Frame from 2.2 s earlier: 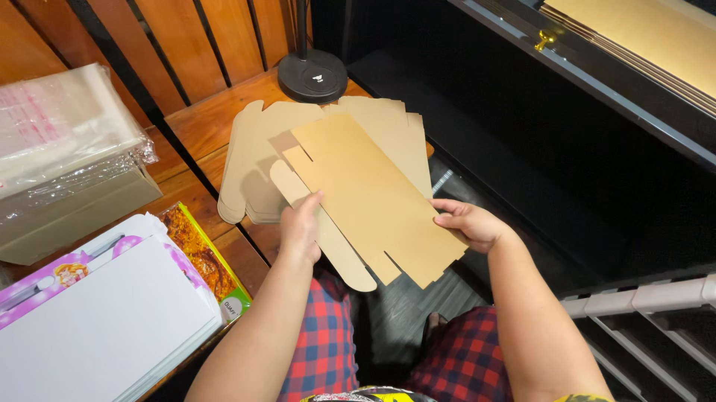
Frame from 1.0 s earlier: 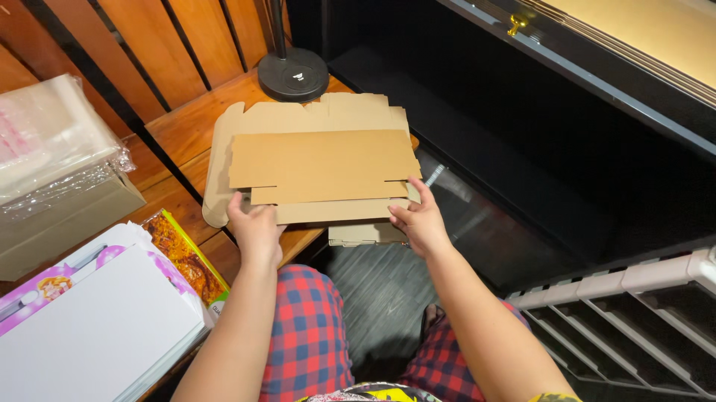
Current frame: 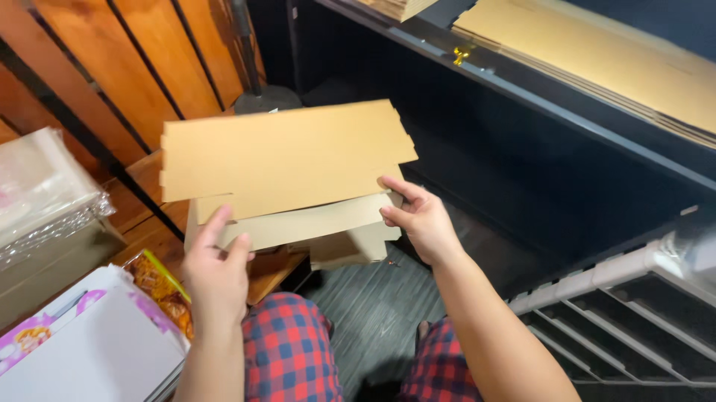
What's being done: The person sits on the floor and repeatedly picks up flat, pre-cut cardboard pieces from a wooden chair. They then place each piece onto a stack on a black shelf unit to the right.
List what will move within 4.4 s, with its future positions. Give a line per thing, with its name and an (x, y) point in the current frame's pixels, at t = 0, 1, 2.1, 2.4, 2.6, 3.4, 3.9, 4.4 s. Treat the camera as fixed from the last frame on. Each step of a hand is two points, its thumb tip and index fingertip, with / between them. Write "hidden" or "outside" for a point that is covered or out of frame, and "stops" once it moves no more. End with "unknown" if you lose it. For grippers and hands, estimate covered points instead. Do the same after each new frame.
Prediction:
flat brown cardboard box blank: (289, 170) (630, 11) (605, 46) (608, 46) (609, 45) (613, 46) (604, 64) (604, 64)
left hand: (241, 242)/(223, 211) (503, 26)/outside (514, 29)/(519, 34) (505, 40)/(516, 42) (510, 49)/(515, 41) (507, 49)/(511, 48) (506, 31)/outside (375, 191)/(369, 169)
right hand: (378, 211)/(385, 177) outside (676, 102)/(675, 93) (663, 115)/(671, 101) (664, 119)/(671, 103) (661, 116)/(665, 113) outside (530, 153)/(536, 146)

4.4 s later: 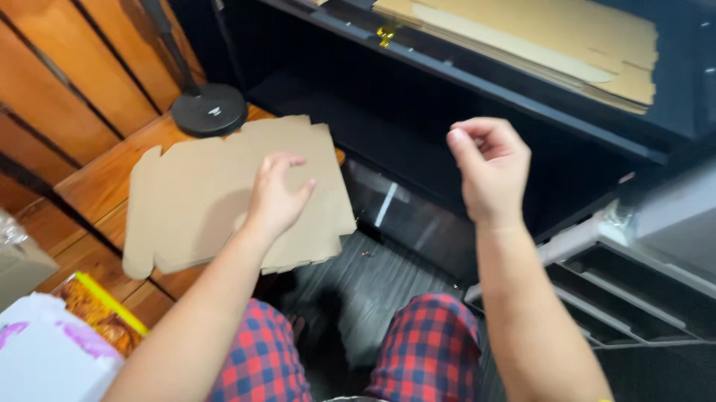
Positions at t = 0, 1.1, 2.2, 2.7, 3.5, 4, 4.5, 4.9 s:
flat brown cardboard box blank: (229, 201) (229, 201) (224, 197) (224, 195) (204, 188) (196, 204) (218, 195) (259, 195)
left hand: (310, 183)/(302, 161) (331, 263)/(317, 219) (329, 256)/(330, 219) (325, 240)/(328, 215) (218, 237)/(201, 224) (196, 255)/(186, 240) (209, 253)/(174, 252) (226, 239)/(214, 233)
right hand: (453, 131)/(458, 123) (351, 225)/(351, 218) (350, 223)/(350, 211) (348, 223)/(348, 210) (301, 219)/(303, 208) (266, 206)/(266, 209) (279, 208)/(284, 195) (272, 223)/(281, 212)

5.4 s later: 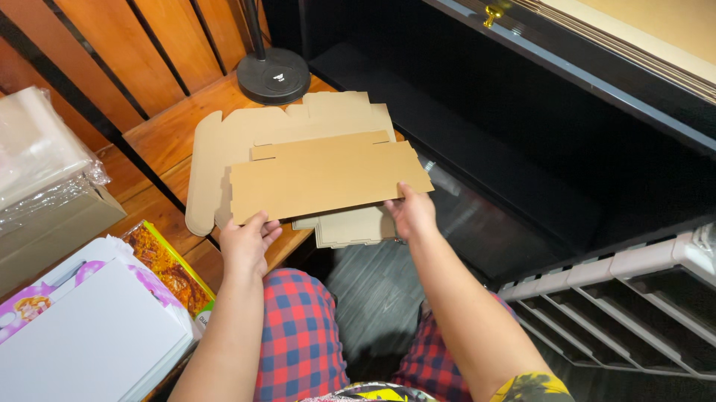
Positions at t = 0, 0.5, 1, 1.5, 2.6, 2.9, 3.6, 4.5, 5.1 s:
flat brown cardboard box blank: (330, 176) (329, 175) (324, 137) (526, 4) outside outside (687, 6) (678, 10) (689, 51)
left hand: (264, 211)/(252, 209) (263, 216)/(255, 215) (236, 200)/(228, 201) (333, 80)/(334, 68) outside outside outside outside (387, 141)/(373, 128)
right hand: (400, 179)/(408, 183) (401, 189)/(412, 184) (416, 184)/(428, 169) (638, 129)/(647, 113) outside outside outside outside (622, 136)/(635, 131)

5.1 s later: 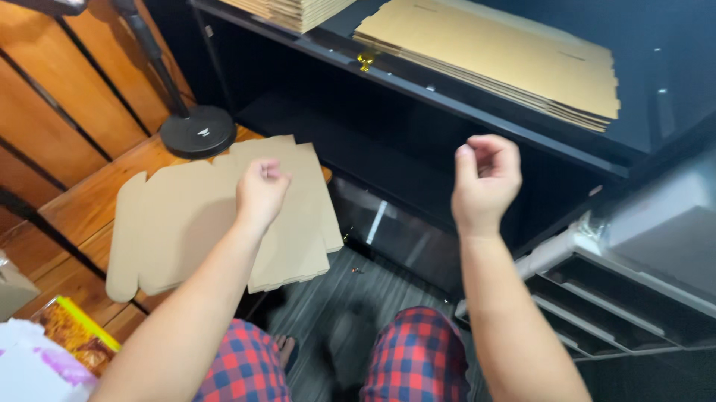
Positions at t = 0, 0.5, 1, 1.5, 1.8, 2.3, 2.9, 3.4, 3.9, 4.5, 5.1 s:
flat brown cardboard box blank: (218, 218) (218, 218) (218, 218) (218, 218) (218, 218) (192, 216) (166, 218) (140, 217) (141, 232) (166, 234) (161, 230)
left hand: (288, 176)/(276, 166) (285, 249)/(281, 237) (299, 259)/(292, 235) (299, 260)/(294, 236) (299, 260)/(295, 236) (300, 261)/(295, 235) (307, 265)/(293, 217) (220, 248)/(209, 224) (179, 270)/(161, 255) (140, 254)/(127, 257) (171, 223)/(158, 227)
right hand: (465, 147)/(471, 141) (342, 231)/(341, 225) (332, 236)/(344, 221) (334, 236)/(337, 220) (334, 235)/(337, 220) (331, 232)/(335, 216) (310, 215)/(315, 194) (269, 216)/(272, 206) (244, 239)/(251, 227) (283, 239)/(283, 220) (347, 194)/(304, 210)

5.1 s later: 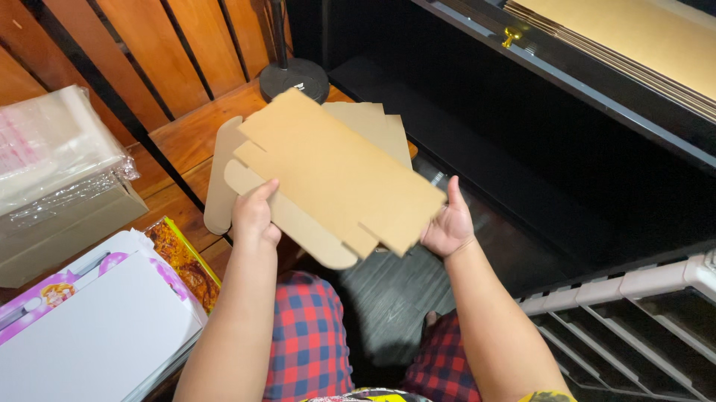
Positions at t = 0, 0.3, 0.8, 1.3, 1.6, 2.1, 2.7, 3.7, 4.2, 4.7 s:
flat brown cardboard box blank: (330, 179) (310, 163) (324, 171) (328, 175) (329, 165) (443, 87) outside outside (707, 31) (707, 33)
left hand: (279, 173)/(264, 173) (289, 183)/(278, 187) (278, 209)/(238, 198) (280, 216)/(269, 193) (276, 214)/(261, 188) (326, 160)/(313, 115) (549, 19)/outside outside (576, 15)/(578, 18) (567, 23)/(575, 18)
right hand: (454, 175)/(407, 183) (393, 197)/(382, 195) (383, 206)/(405, 194) (386, 212)/(390, 191) (393, 214)/(399, 185) (534, 199)/(551, 142) outside outside outside outside

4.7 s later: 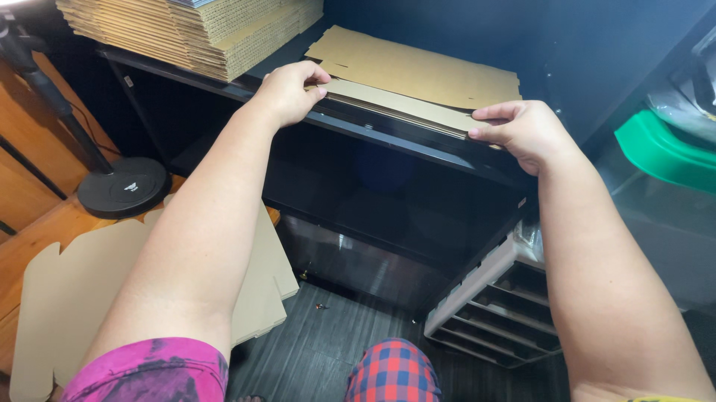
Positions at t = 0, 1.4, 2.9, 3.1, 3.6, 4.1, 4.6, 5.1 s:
flat brown cardboard box blank: (412, 80) (415, 82) (401, 112) stops
left hand: (321, 88)/(329, 82) (334, 88)/(339, 84) (220, 279)/(215, 267) (224, 289)/(222, 279) (243, 302)/(239, 287) stops
right hand: (469, 136)/(474, 116) (472, 134)/(477, 119) (321, 239)/(324, 235) (303, 263)/(305, 261) (291, 276)/(293, 267) (285, 278)/(286, 264) stops

